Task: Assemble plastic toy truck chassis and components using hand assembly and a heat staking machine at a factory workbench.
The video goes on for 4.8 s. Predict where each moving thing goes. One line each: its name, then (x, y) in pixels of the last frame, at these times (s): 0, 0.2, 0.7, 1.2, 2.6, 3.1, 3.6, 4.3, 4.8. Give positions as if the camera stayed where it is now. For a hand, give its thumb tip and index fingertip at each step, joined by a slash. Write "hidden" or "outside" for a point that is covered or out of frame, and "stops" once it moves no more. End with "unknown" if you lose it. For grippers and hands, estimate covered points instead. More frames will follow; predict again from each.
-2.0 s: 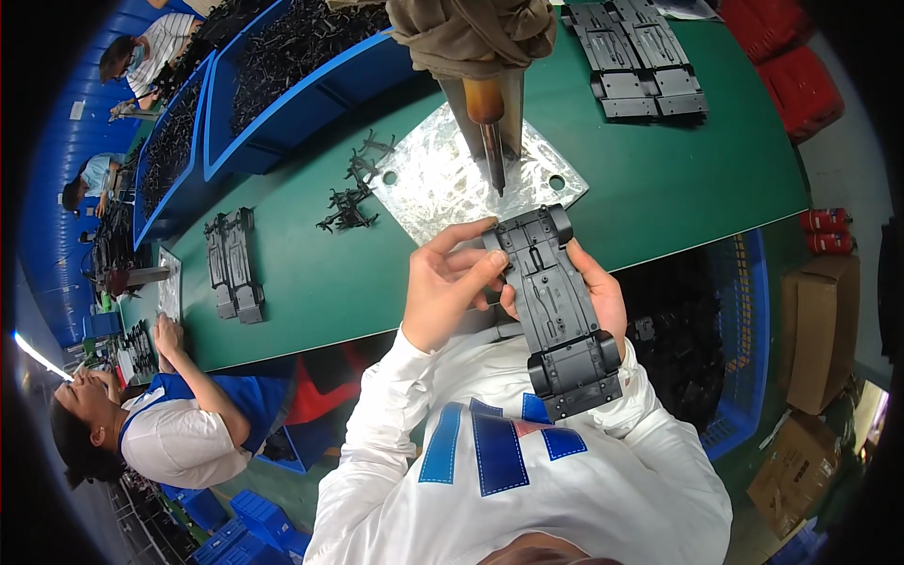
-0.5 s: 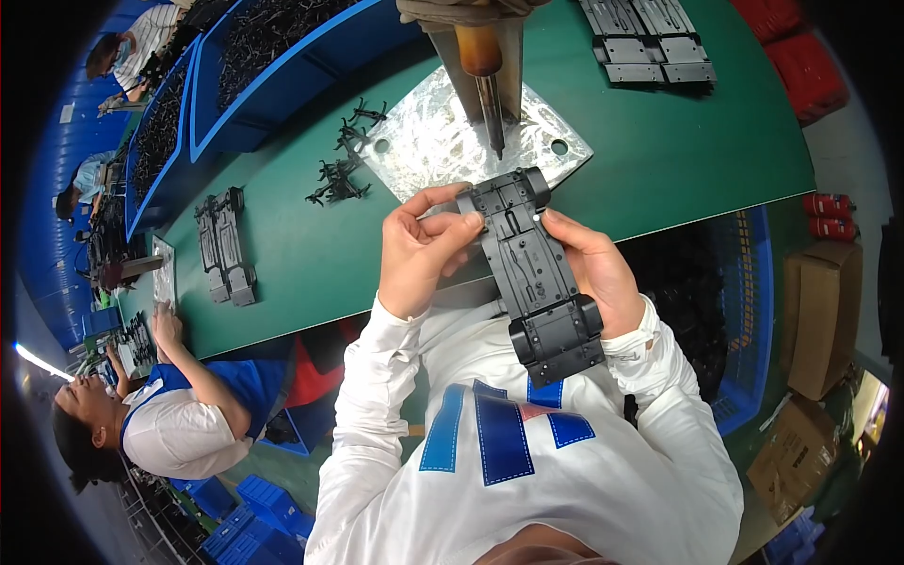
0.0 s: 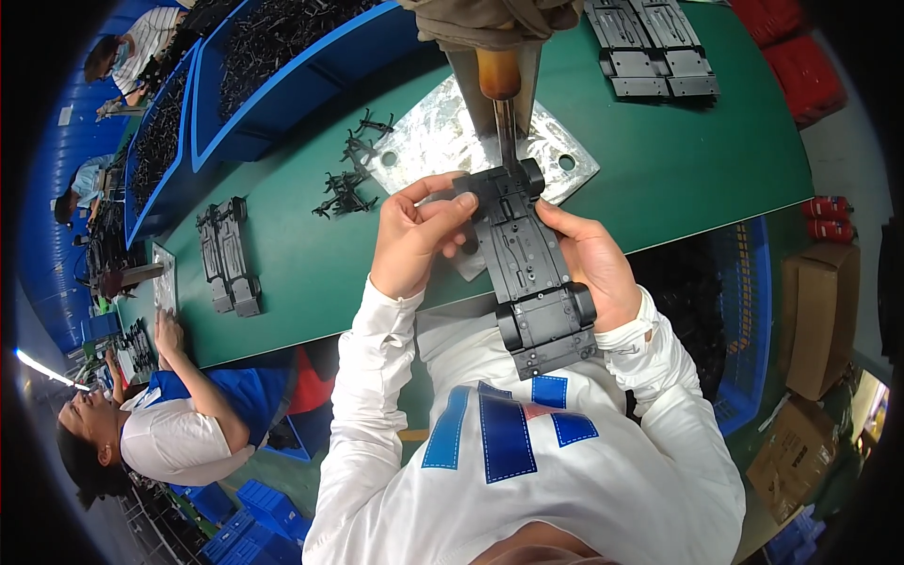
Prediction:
black plastic toy truck chassis: (524, 268) (513, 256) (508, 253) stops
left hand: (470, 200)/(463, 183) (459, 190)/(456, 169) (453, 187)/(451, 164) stops
right hand: (546, 201)/(509, 208) (540, 191)/(503, 197) (534, 188)/(498, 193) stops

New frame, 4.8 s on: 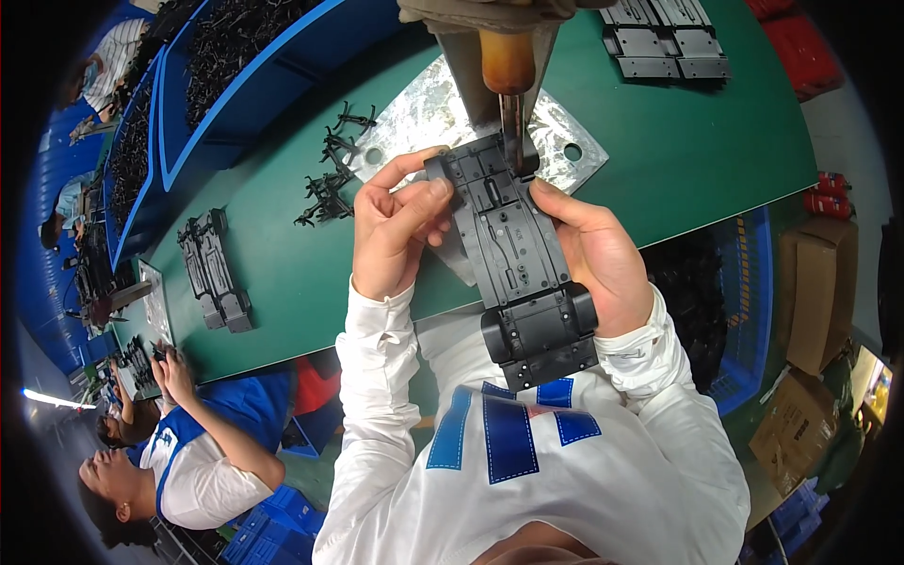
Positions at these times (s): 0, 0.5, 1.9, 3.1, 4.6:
black plastic toy truck chassis: (511, 257) (512, 252) (548, 241) stops
left hand: (442, 186)/(441, 155) (445, 190)/(441, 155) (496, 193)/(477, 135) (499, 192)/(478, 132) (503, 192)/(482, 134)
right hand: (539, 184)/(499, 187) (538, 182)/(501, 186) (582, 169)/(543, 171) (582, 170)/(542, 170) unknown

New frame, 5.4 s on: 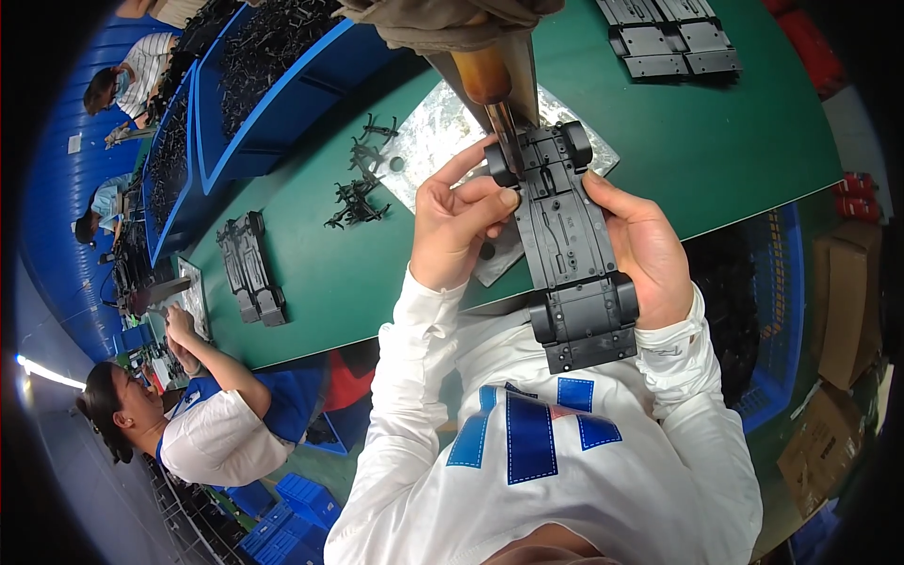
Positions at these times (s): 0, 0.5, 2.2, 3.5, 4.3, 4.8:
black plastic toy truck chassis: (562, 243) (562, 242) (563, 244) (562, 246) (558, 341) (521, 510)
left hand: (514, 197)/(495, 140) (513, 197)/(495, 140) (512, 199)/(494, 142) (513, 199)/(495, 142) (503, 321)/(472, 236) (470, 517)/(430, 503)
right hand: (593, 172)/(556, 174) (591, 173)/(551, 174) (591, 175)/(552, 175) (593, 176)/(554, 178) (591, 288)/(550, 276) (591, 498)/(547, 489)

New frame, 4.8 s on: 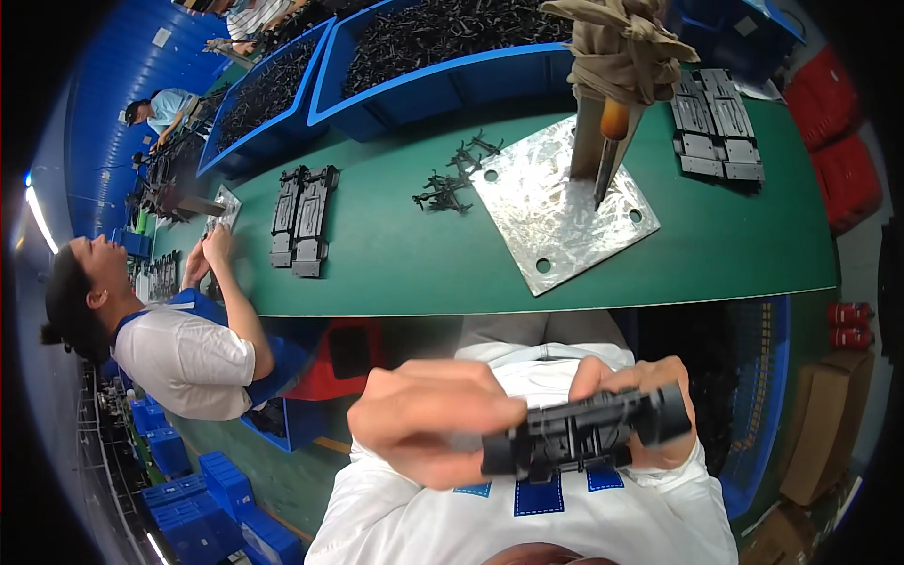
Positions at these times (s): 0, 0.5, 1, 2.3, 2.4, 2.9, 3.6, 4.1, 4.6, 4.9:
black plastic toy truck chassis: (582, 432) (579, 479) (583, 473) (566, 354) (562, 343) (566, 348) (570, 347) (556, 332) (250, 247) (283, 214)
left hand: (517, 452)/(512, 396) (504, 472)/(494, 457) (510, 469)/(498, 448) (520, 351)/(507, 267) (520, 330)/(509, 252) (529, 321)/(520, 250) (533, 319)/(522, 249) (540, 341)/(529, 324) (264, 231)/(255, 234) (285, 207)/(265, 218)
right hand: (641, 430)/(603, 418) (636, 466)/(607, 459) (634, 458)/(606, 453) (613, 336)/(571, 322) (603, 316)/(567, 297) (605, 309)/(572, 290) (607, 307)/(573, 289) (589, 300)/(565, 286) (692, 257)/(684, 244) (700, 199)/(711, 167)

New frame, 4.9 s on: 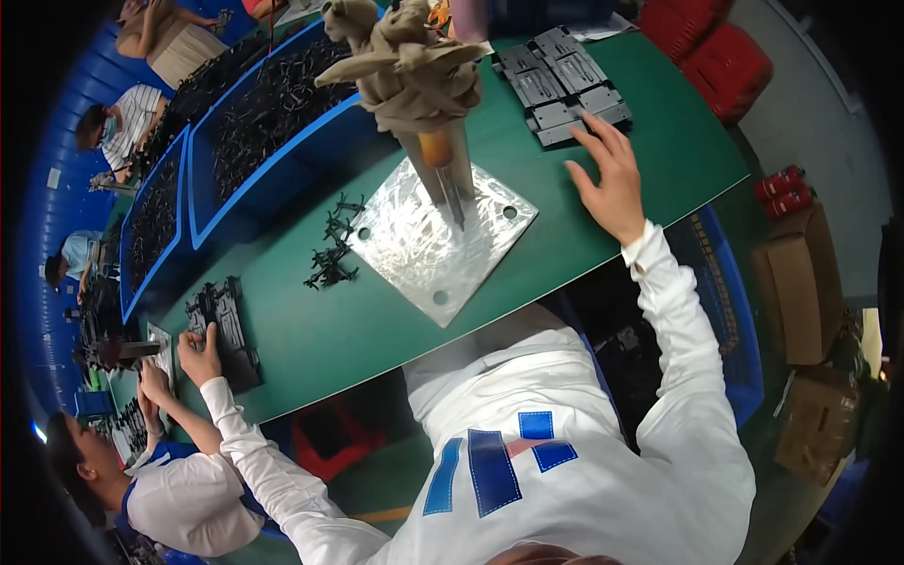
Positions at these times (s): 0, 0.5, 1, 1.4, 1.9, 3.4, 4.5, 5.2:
black plastic toy truck chassis: (581, 75) (581, 75) (579, 76) (654, 97) (577, 314) (477, 358) (455, 367) (455, 366)
small black plastic suspension part: hidden hidden hidden hidden (318, 272) (374, 324) (438, 339) (455, 353)
left hand: (208, 326)/(195, 342) (257, 306)/(245, 310) (316, 300)/(304, 302) (328, 284)/(320, 260) (325, 278)/(305, 264) (375, 331)/(361, 321) (421, 353)/(425, 335) (442, 403)/(454, 362)
right hand: (574, 164)/(573, 130) (584, 177)/(585, 142) (574, 87)/(598, 48) (656, 74)/(655, 58) (587, 322)/(569, 243) (491, 351)/(471, 301) (456, 372)/(439, 327) (466, 352)/(475, 353)

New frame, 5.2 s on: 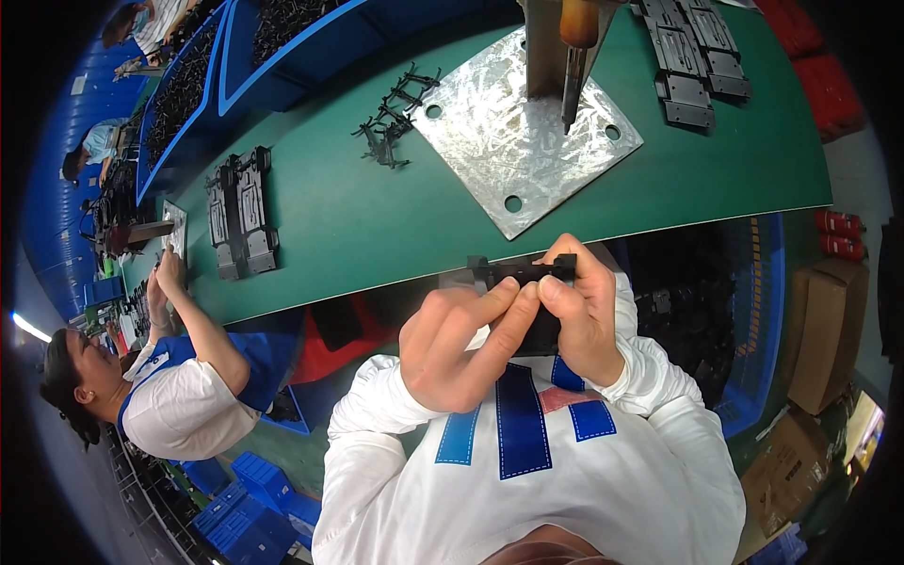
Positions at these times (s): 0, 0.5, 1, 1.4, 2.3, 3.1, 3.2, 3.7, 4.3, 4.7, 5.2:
black plastic toy truck chassis: (528, 297) (539, 300) (532, 302) (532, 306) (533, 311) (537, 302) (537, 302) (546, 314) (545, 313) (543, 322) (536, 304)
small black plastic suspension part: (524, 278) (539, 285) (528, 279) (521, 268) (531, 268) (534, 282) (534, 283) (545, 309) (544, 327) (546, 331) hidden
left hand: (491, 332)/(525, 290) (494, 331)/(542, 301) (491, 334)/(532, 292) (489, 283)/(518, 265) (494, 285)/(525, 262) (501, 325)/(541, 294) (502, 327)/(542, 295) (515, 324)/(521, 305) (521, 331)/(510, 325) (520, 337)/(515, 331) (502, 304)/(465, 249)
right hand: (539, 280)/(546, 283) (557, 290)/(556, 289) (549, 293)/(536, 254) (558, 279)/(530, 239) (563, 290)/(521, 248) (554, 276)/(543, 259) (555, 276)/(543, 261) (570, 299)/(553, 275) (563, 325)/(551, 273) (574, 323)/(562, 279) (574, 286)/(550, 216)

